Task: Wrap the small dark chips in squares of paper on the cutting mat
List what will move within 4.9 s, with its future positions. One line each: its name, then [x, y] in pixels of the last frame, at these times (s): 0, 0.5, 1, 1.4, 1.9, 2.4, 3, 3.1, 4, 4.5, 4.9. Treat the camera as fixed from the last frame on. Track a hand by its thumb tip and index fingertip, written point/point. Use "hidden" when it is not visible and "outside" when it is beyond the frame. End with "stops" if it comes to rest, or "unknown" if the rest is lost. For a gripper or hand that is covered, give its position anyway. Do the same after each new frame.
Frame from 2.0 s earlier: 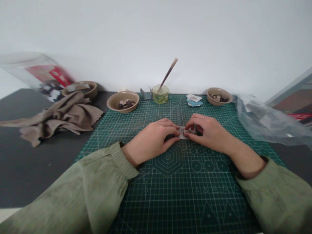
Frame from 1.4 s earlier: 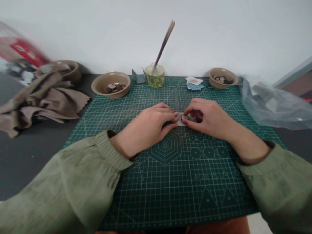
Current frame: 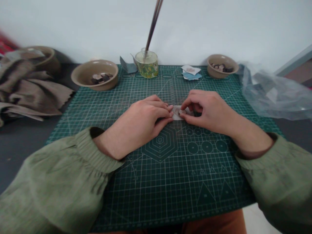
small dark round chip: [181, 112] [182, 109] [177, 108] [176, 109] [179, 111] [177, 111] [182, 110] [179, 109] [184, 101] [192, 97] [195, 89]
left hand: [174, 120]/[176, 121] [173, 118]/[177, 119] [173, 117]/[177, 118] [174, 119]/[176, 120] [173, 120]/[176, 121] [174, 120]/[176, 121] [173, 120]/[176, 119] [173, 120]/[176, 117] [187, 113]/[184, 90] [189, 107]/[189, 97] [182, 113]/[179, 93]
right hand: [182, 115]/[183, 113] [182, 113]/[182, 111] [181, 113]/[182, 110] [181, 114]/[181, 111] [181, 115]/[181, 113] [181, 114]/[180, 114] [181, 114]/[181, 112] [181, 113]/[181, 111] [187, 100]/[185, 97] [196, 107]/[191, 96] [195, 92]/[194, 85]

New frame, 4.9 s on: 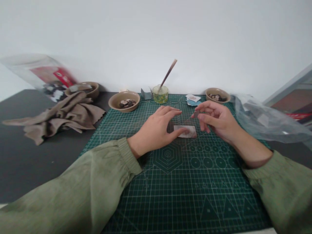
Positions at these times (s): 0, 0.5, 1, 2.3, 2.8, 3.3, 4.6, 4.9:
small dark round chip: [196, 114] [198, 109] [200, 109] [186, 132] stops
stained pale rectangle of sandpaper: [186, 131] [183, 122] [188, 124] [184, 136] stops
left hand: [187, 132]/[184, 117] [178, 124]/[176, 120] [180, 126]/[186, 115] [181, 139]/[183, 135] [183, 140]/[182, 135] [183, 139]/[181, 137] [182, 136]/[180, 133] [182, 136]/[181, 133]
right hand: [196, 117]/[195, 112] [198, 110]/[198, 108] [201, 107]/[200, 107] [188, 134]/[188, 131] stops

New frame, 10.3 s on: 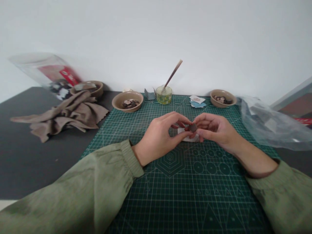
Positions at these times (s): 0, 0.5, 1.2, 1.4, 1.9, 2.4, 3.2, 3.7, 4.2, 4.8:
small dark round chip: [193, 128] [196, 125] [208, 109] [208, 110] [200, 118] [191, 133] [191, 132] [191, 132] [190, 132] [187, 132]
stained pale rectangle of sandpaper: [189, 136] [189, 135] [190, 125] [190, 125] [188, 130] [188, 134] [188, 134] [188, 135] [187, 134] [186, 134]
left hand: [190, 133]/[191, 127] [188, 145]/[188, 126] [187, 119]/[181, 124] [187, 120]/[181, 124] [183, 139]/[184, 133] [184, 142]/[190, 139] [185, 138]/[187, 135] stops
right hand: [196, 133]/[193, 125] [198, 127]/[197, 121] [210, 108]/[208, 108] [210, 108]/[207, 109] [197, 122]/[200, 119] [191, 135]/[193, 131] [193, 135]/[194, 132] [194, 134]/[193, 132] [192, 135]/[192, 132] [191, 135]/[191, 133]

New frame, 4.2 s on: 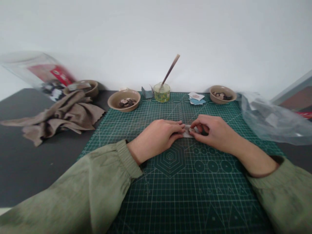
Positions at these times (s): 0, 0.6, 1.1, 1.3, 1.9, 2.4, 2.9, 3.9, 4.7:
small dark round chip: [190, 130] [187, 129] [191, 129] [187, 129] [189, 128] [190, 131] [188, 128] [186, 131] [194, 125]
left hand: [184, 136]/[188, 132] [184, 135]/[188, 134] [183, 135]/[189, 134] [183, 135]/[188, 134] [182, 135]/[187, 135] [182, 135]/[188, 134] [182, 135]/[188, 134] [183, 136]/[188, 134] [191, 130]/[194, 124]
right hand: [192, 132]/[192, 130] [191, 132]/[191, 130] [192, 132]/[192, 130] [191, 133]/[191, 130] [191, 132]/[192, 130] [191, 133]/[191, 131] [191, 132]/[192, 130] [190, 134]/[191, 131] [198, 131]/[195, 122]

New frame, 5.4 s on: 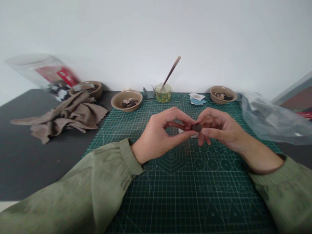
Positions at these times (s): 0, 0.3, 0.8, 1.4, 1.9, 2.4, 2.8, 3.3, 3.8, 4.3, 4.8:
left hand: [197, 135]/[196, 125] [195, 136]/[197, 125] [198, 138]/[196, 125] [195, 135]/[195, 124] [198, 137]/[196, 125] [195, 137]/[196, 121] [193, 135]/[195, 115] [197, 133]/[195, 126] stops
right hand: [200, 133]/[198, 124] [202, 133]/[199, 123] [201, 134]/[198, 124] [202, 133]/[199, 124] [202, 134]/[199, 125] [203, 130]/[200, 122] [202, 127]/[199, 119] [203, 131]/[197, 121] [200, 139]/[199, 126] stops

